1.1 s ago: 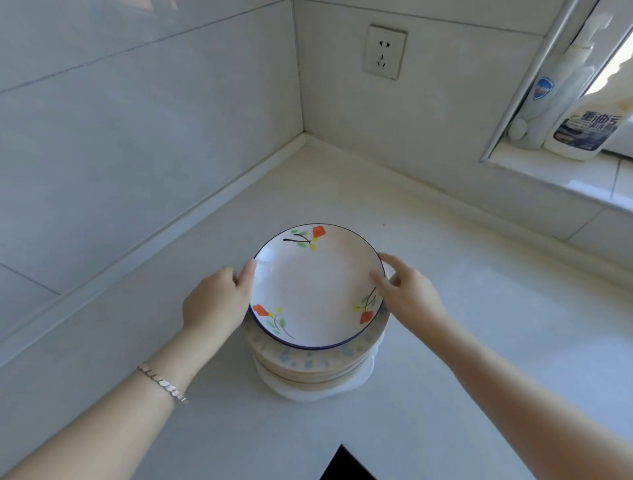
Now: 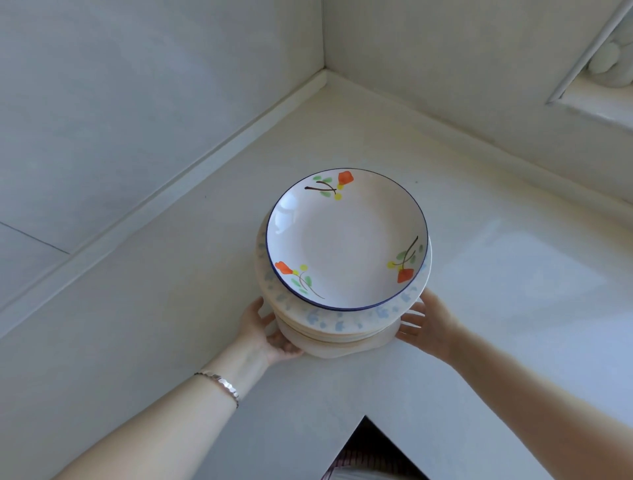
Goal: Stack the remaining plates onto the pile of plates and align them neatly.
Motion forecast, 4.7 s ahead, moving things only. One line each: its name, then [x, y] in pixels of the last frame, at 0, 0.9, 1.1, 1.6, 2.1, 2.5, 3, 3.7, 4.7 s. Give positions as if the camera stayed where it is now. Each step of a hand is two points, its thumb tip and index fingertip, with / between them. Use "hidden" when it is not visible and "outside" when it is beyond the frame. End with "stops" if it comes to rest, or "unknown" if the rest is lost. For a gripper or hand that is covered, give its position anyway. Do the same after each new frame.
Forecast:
blue-rimmed floral plates: [346, 239] [333, 99] [334, 87] [336, 85] [337, 74] [333, 59] [338, 53] [336, 51] [332, 50]
tall stack of pale plates: [341, 322] [331, 150] [332, 137] [332, 142] [333, 133] [331, 118] [334, 114] [332, 108] [332, 108]
left hand: [271, 297]/[288, 307] [280, 148]/[290, 161] [277, 129]/[291, 144] [312, 182]/[314, 180] [299, 165]/[296, 169] [293, 150]/[288, 153] [288, 141]/[283, 144] [284, 12]/[278, 42] [286, 49]/[290, 64]
right hand: [402, 284]/[391, 302] [372, 142]/[368, 172] [370, 135]/[367, 161] [375, 149]/[374, 154] [370, 155]/[368, 159] [361, 149]/[361, 146] [358, 150]/[354, 148] [393, 8]/[390, 30] [381, 44]/[374, 53]

